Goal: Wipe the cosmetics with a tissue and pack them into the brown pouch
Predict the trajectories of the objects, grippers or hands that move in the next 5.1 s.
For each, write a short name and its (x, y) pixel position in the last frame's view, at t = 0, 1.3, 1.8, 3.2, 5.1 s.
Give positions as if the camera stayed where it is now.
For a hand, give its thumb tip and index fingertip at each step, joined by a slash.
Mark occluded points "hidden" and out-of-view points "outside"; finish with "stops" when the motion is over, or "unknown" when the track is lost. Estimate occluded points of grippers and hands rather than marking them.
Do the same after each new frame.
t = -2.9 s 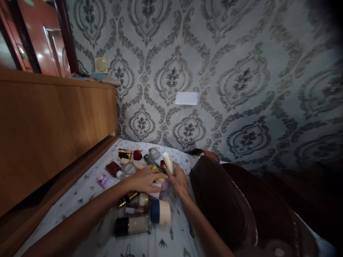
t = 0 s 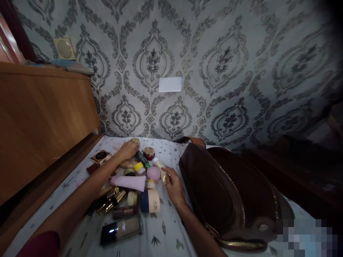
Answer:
red jar with copper lid: (149, 153) (149, 153) (149, 153) (149, 153) (163, 181)
cream tube: (161, 170) (168, 168) stops
pink tube: (129, 183) (101, 217) (96, 214) stops
frosted jar with gold lid: (111, 170) (111, 170) (109, 167) (111, 178) (111, 178)
right hand: (167, 176)/(160, 169) (159, 187)/(156, 180) (153, 229)/(147, 213) (164, 224)/(158, 211) (160, 233)/(175, 193)

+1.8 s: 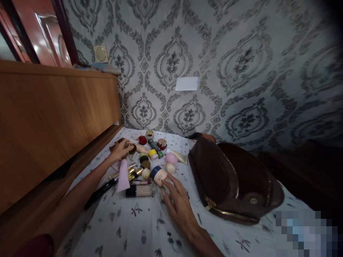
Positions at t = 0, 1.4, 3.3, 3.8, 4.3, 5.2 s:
red jar with copper lid: (162, 144) (162, 144) (174, 159) (176, 199) (176, 203) (182, 199)
white tissue: hidden (129, 134) hidden hidden hidden (172, 203)
frosted jar with gold lid: (131, 149) (133, 156) stops
left hand: (132, 147)/(131, 143) (130, 122)/(129, 122) (183, 165)/(179, 152) unknown
right hand: (165, 192)/(160, 181) (174, 190)/(169, 183) (170, 194)/(184, 171) (173, 212)/(181, 194) (175, 212)/(179, 191) (180, 208)/(182, 193)

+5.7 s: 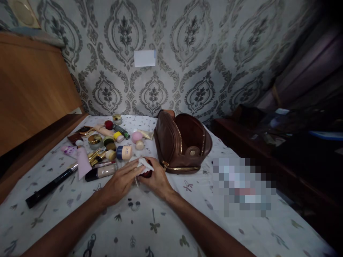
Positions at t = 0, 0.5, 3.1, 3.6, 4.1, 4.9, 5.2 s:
red jar with copper lid: (146, 171) (144, 168) hidden (144, 171) (142, 178) (143, 173) (144, 176)
white tissue: (143, 166) (132, 168) hidden (129, 174) (141, 166) (140, 162) (142, 167)
left hand: (134, 175)/(147, 166) (128, 166)/(135, 159) unknown

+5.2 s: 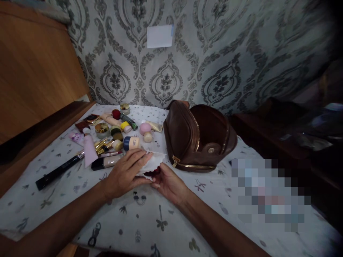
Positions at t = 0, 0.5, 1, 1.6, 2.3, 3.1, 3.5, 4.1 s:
red jar with copper lid: (153, 171) (148, 161) (151, 165) (151, 173) (157, 156) (150, 157) (154, 156) (150, 163)
white tissue: (152, 162) (153, 180) (141, 158) (151, 166) (149, 161) (136, 167) (139, 179) (142, 179)
left hand: (150, 182)/(153, 153) (146, 178)/(153, 174) (138, 162)/(143, 156) (146, 174)/(155, 159) (144, 171)/(154, 156) (146, 163)/(147, 156) (149, 162)/(148, 167) (146, 158)/(153, 159)
right hand: (150, 158)/(152, 165) (154, 154)/(148, 169) (159, 153)/(143, 166) (153, 156)/(148, 162) (162, 149)/(156, 153) (159, 156)/(152, 154) (148, 164)/(158, 149) (147, 168)/(151, 148)

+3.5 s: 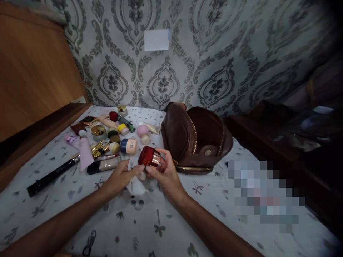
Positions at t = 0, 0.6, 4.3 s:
red jar with copper lid: (152, 159) (148, 166) hidden
brown leather pouch: (195, 139) (195, 139) (206, 155)
left hand: (146, 165)/(146, 171) (144, 162)/(151, 162) (187, 159)/(198, 149)

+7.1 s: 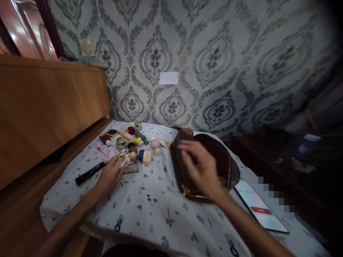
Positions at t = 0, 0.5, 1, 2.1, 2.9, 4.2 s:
white tissue: (125, 161) (137, 168) (137, 168) (125, 136) (136, 150) (153, 166)
cream tube: (163, 143) (163, 143) (163, 143) (149, 140) stops
frosted jar with gold lid: (121, 143) (121, 143) (121, 143) (119, 140) (139, 159) (153, 178)
left hand: (123, 165)/(126, 159) (127, 173)/(135, 166) (124, 174)/(136, 166) (118, 143)/(124, 137) (137, 152)/(141, 143) (143, 177)/(152, 161)
right hand: (184, 151)/(178, 149) (145, 162)/(147, 151) (158, 143)/(158, 141) (151, 139)/(153, 141) (142, 159)/(141, 153) (156, 166)/(152, 167)

